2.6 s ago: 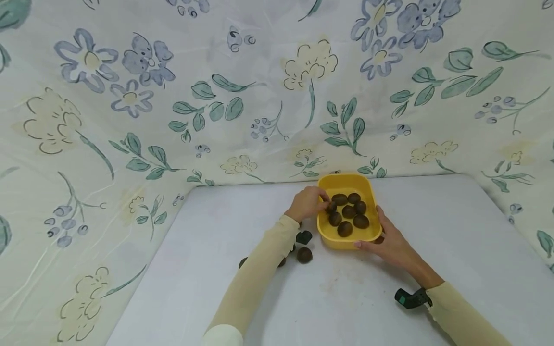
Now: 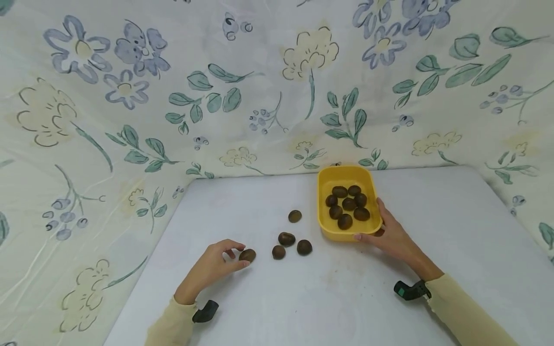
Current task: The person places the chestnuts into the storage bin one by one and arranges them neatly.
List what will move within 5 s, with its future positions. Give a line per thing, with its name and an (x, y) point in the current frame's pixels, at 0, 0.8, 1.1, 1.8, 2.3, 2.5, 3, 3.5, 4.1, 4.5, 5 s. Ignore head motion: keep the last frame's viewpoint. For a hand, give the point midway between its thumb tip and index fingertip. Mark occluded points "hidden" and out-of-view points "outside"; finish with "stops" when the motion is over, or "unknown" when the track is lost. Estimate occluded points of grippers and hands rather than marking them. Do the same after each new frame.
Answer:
brown chestnut: (248, 256) (247, 255) (250, 250) (279, 224) (307, 208) (313, 207) (326, 209) (332, 213) (334, 216) (334, 220) (335, 224)
left hand: (234, 254) (235, 255) (237, 250) (265, 225) (291, 209) (299, 208) (310, 208) (316, 213) stops

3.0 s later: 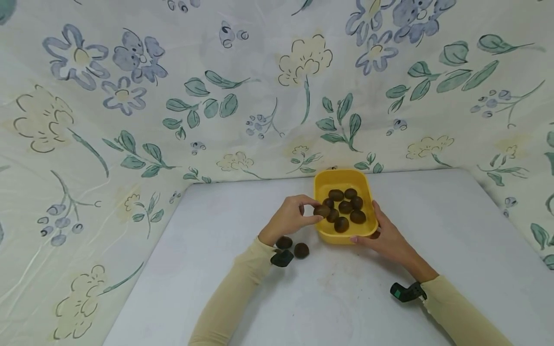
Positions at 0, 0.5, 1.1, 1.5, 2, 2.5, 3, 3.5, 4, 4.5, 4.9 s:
brown chestnut: (322, 211) (329, 216) (330, 219) (330, 223) stops
left hand: (307, 211) (313, 216) (315, 219) (314, 220) (315, 217) (299, 207) (275, 210) (274, 215) (279, 218) (279, 218) (279, 212)

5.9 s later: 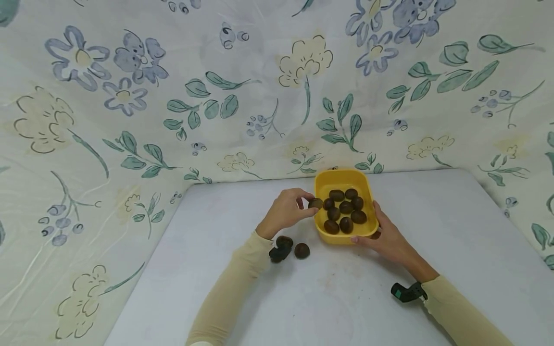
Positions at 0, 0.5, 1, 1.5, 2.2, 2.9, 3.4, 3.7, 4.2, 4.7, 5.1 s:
brown chestnut: (315, 204) (336, 210) (349, 216) (357, 223) (362, 229) stops
left hand: (301, 205) (322, 211) (336, 217) (342, 223) (346, 228) (342, 221) (299, 214) (281, 222) (271, 237) stops

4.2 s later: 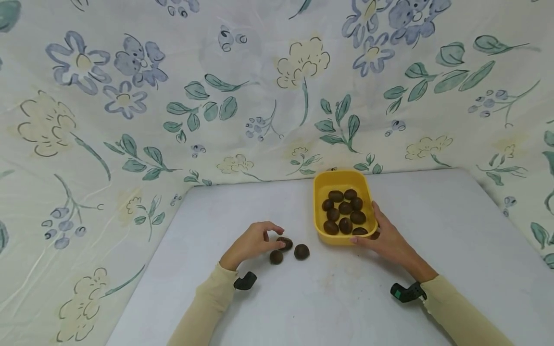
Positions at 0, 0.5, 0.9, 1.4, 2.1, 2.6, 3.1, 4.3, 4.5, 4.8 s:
oblong brown chestnut: (284, 243) (284, 243) (285, 242) (290, 229) (303, 215) (314, 210) (327, 217) (334, 229) stops
left hand: (270, 238) (270, 242) (272, 241) (277, 229) (290, 216) (301, 210) (314, 217) (319, 232) stops

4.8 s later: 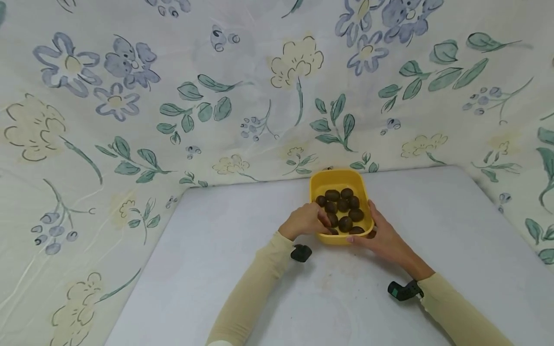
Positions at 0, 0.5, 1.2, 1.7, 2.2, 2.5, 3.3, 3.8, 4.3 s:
small round brown chestnut: (273, 257) (273, 257) (273, 257) (273, 257) (273, 257) (273, 257) (281, 241) (294, 225) (303, 218)
left hand: (316, 230) (314, 219) (273, 225) (263, 246) (262, 256) (262, 256) (269, 240) (282, 225) (290, 218)

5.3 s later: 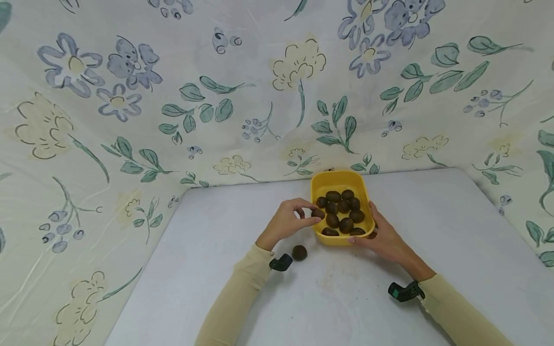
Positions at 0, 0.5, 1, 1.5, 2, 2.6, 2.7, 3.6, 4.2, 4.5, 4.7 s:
small round brown chestnut: (318, 214) (323, 216) (323, 219) (323, 221) (324, 226) stops
left hand: (305, 214) (310, 216) (311, 219) (311, 221) (310, 221) (311, 220) (311, 219) (302, 212) (291, 221) (290, 227) (290, 233)

